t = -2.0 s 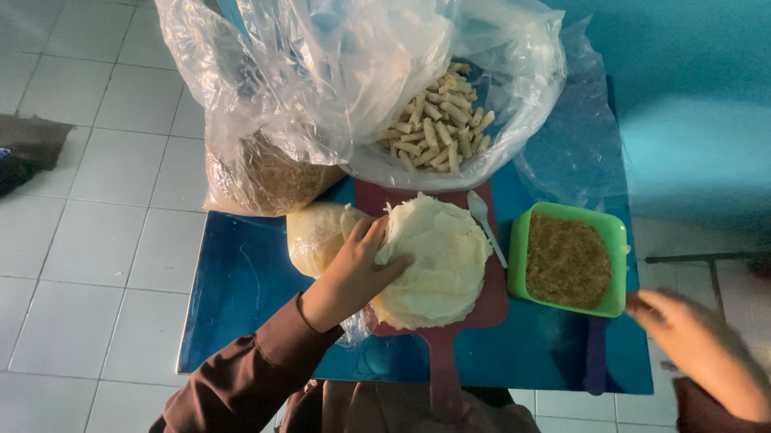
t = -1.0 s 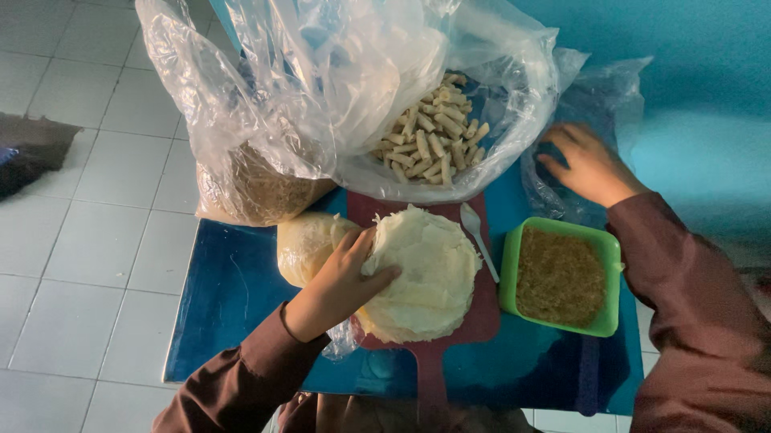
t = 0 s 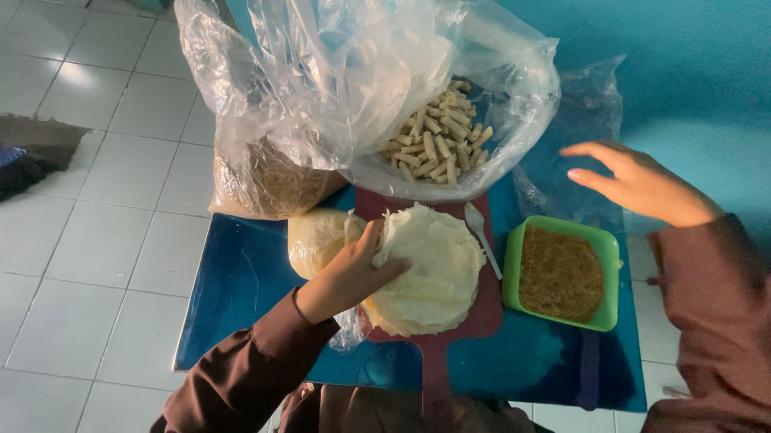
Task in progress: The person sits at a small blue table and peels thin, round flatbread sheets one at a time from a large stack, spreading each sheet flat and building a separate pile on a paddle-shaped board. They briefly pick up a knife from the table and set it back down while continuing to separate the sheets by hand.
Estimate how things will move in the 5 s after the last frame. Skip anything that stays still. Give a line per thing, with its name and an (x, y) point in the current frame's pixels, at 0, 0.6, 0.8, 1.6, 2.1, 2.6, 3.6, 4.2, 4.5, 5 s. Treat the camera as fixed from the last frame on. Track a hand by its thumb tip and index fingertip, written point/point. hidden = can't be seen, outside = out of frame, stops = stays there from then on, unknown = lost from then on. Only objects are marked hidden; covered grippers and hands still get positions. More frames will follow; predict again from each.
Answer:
stack of round flatbread sheets: (423, 271) (421, 276) (419, 274) (413, 264) (417, 263) (417, 269) (384, 293) (335, 271) (312, 249) (305, 243)
green container of brown filling: (561, 273) (556, 272) (553, 288) (549, 299) stops
torn flatbread sheet: hidden hidden hidden hidden (414, 260) (417, 261) (394, 273) (336, 261) (311, 241) (305, 240)
left hand: (407, 267)/(392, 224) (406, 270)/(403, 239) (402, 262)/(401, 235) (367, 268)/(384, 233) (389, 294)/(387, 237) (411, 321)/(392, 238) (356, 308)/(361, 260) (302, 301)/(297, 253) (271, 284)/(274, 236) (269, 287)/(273, 239)
right hand: (571, 177)/(562, 154) (599, 287)/(604, 274) (596, 294)/(601, 271) (413, 308)/(409, 285) (432, 276)/(435, 267) (423, 286)/(425, 276) (414, 278)/(406, 268) (329, 290)/(326, 271) (316, 275)/(303, 254) (312, 273)/(295, 261)

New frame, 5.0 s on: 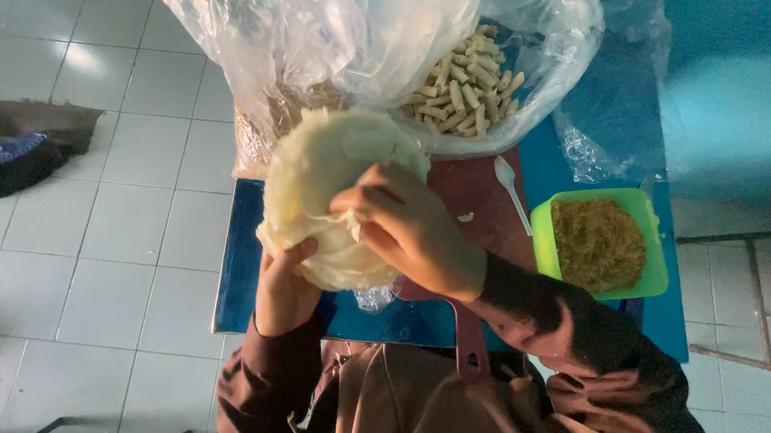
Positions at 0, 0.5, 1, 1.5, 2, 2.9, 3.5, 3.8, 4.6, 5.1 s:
stack of round flatbread sheets: (341, 197) (356, 224) (365, 221) (359, 224) stops
torn flatbread sheet: (346, 186) (358, 212) (365, 212) (361, 208) (382, 210) (506, 208) (469, 214) (471, 211) (466, 220) (467, 213)
left hand: (310, 241)/(309, 195) (345, 258)/(315, 223) (346, 253)/(289, 207) (373, 263)/(346, 236) (373, 260)/(357, 221) (379, 248)/(375, 222) (377, 244)/(371, 219) (446, 290)/(460, 250) (436, 275)/(431, 235) (455, 272)/(457, 234)
right hand: (355, 222)/(339, 208) (371, 233)/(356, 219) (367, 254)/(354, 234) (362, 249)/(350, 231) (395, 192)/(397, 185) (509, 187)/(512, 185) (504, 220)/(506, 198) (512, 224)/(510, 195) (505, 214)/(508, 182) (494, 267)/(493, 244)

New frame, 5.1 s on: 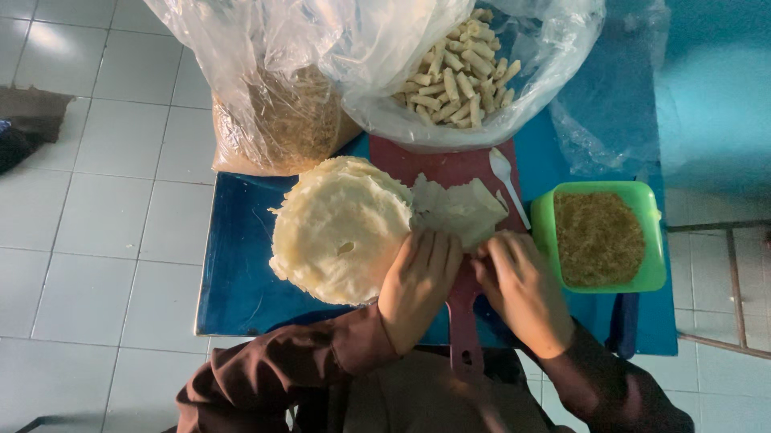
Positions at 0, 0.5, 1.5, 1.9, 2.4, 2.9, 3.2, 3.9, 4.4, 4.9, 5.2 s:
torn flatbread sheet: (458, 210) (458, 210) (459, 218) (453, 220) (472, 241) (484, 240) (456, 221) (580, 174) (601, 114) stops
round flatbread sheet with a hole: (342, 229) (342, 229) (342, 229) (342, 229) (347, 231) (347, 232) (348, 233) (358, 228) (360, 232) (355, 269) (415, 357)
left hand: (445, 272)/(448, 233) (443, 244)/(444, 236) (404, 270)/(423, 239) (336, 240)/(339, 199) (323, 216)/(319, 188) (323, 211)/(318, 198) (330, 217)/(328, 205) (356, 239)/(338, 216) (344, 244)/(355, 221) (358, 289)/(348, 247) (342, 258)/(351, 235)
right hand: (485, 266)/(484, 242) (478, 252)/(478, 242) (487, 253)/(479, 232) (473, 215)/(473, 186) (486, 236)/(494, 217) (490, 229)/(476, 205) (472, 223)/(463, 191) (617, 166)/(592, 142) (590, 133)/(595, 90) (391, 258)/(367, 237) (454, 350)/(432, 339)

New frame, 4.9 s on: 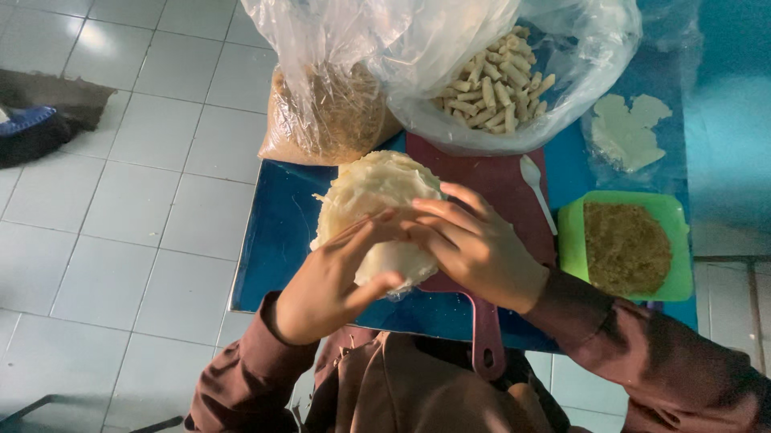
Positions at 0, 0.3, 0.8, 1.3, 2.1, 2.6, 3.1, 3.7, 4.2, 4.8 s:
stack of round flatbread sheets: (383, 220) (383, 220) (383, 220) (383, 220) (383, 220) (385, 222) (433, 263) (485, 222) (471, 248) (497, 309)
round flatbread sheet with a hole: (394, 255) (443, 344) (535, 168) (509, 188) (513, 203) (530, 198) stops
left hand: (397, 272)/(390, 232) (384, 242)/(393, 222) (404, 250)/(414, 228) (451, 284)/(462, 247) (408, 249)/(407, 214) (371, 253)/(327, 201) (414, 303)/(414, 258) (433, 242)/(449, 246) (417, 198)/(448, 200) (463, 304)/(477, 264)
right hand: (428, 247)/(409, 224) (485, 339)/(463, 328) (544, 216)/(554, 213) (495, 247)/(490, 231) (496, 258)/(491, 239) (424, 243)/(443, 179) (446, 243)/(449, 202) (526, 238)/(525, 177) (527, 229)/(498, 175) (488, 292)/(468, 228)

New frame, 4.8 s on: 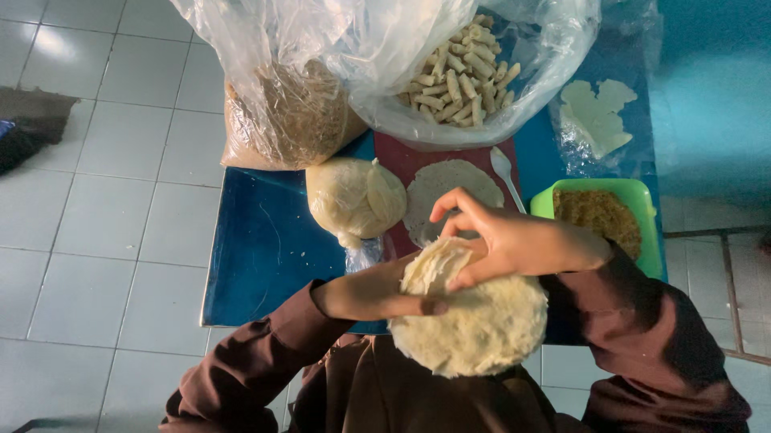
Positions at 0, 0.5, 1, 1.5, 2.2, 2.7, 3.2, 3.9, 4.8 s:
stack of round flatbread sheets: (470, 307) (448, 224) (416, 199) (415, 201) (422, 204) (419, 210) (401, 212) (350, 204) (350, 207)
round flatbread sheet: hidden hidden (449, 198) (453, 198) (472, 210) (464, 227) (497, 201) (537, 149) (484, 216)
left hand: (435, 304)/(450, 261) (405, 267)/(420, 217) (408, 255)/(385, 202) (406, 237)/(383, 192) (408, 238)/(395, 198) (425, 243)/(397, 201) (377, 227)/(380, 195) (304, 212)/(321, 182) (310, 219)/(320, 185)
right hand: (459, 291)/(436, 226) (451, 255)/(457, 221) (430, 236)/(439, 221) (423, 227)/(432, 215) (464, 185)/(442, 172) (437, 174)/(447, 165) (511, 129)/(491, 132) (530, 146)/(524, 135) (431, 253)/(433, 241)

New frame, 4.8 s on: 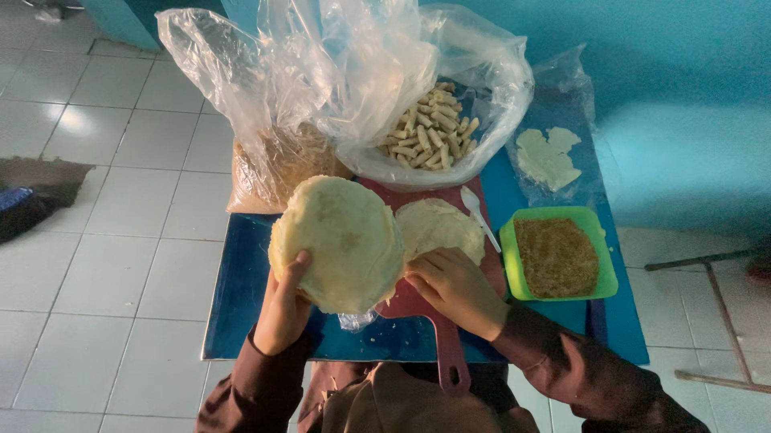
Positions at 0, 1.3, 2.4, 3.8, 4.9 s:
stack of round flatbread sheets: (337, 244) (396, 234) (402, 233) (399, 239) (401, 244)
round flatbread sheet: (438, 238) (441, 219) stops
thin crumpled flatbread sheet: hidden hidden (409, 226) (421, 251) (423, 251)
left hand: (301, 255)/(311, 227) (388, 274)/(369, 217) (391, 269)/(380, 215) (391, 265)/(377, 218) (393, 266)/(383, 226)
right hand: (410, 282)/(411, 271) (405, 289)/(401, 264) (406, 256)/(409, 249) (441, 225)/(437, 228) (440, 237)/(441, 230)

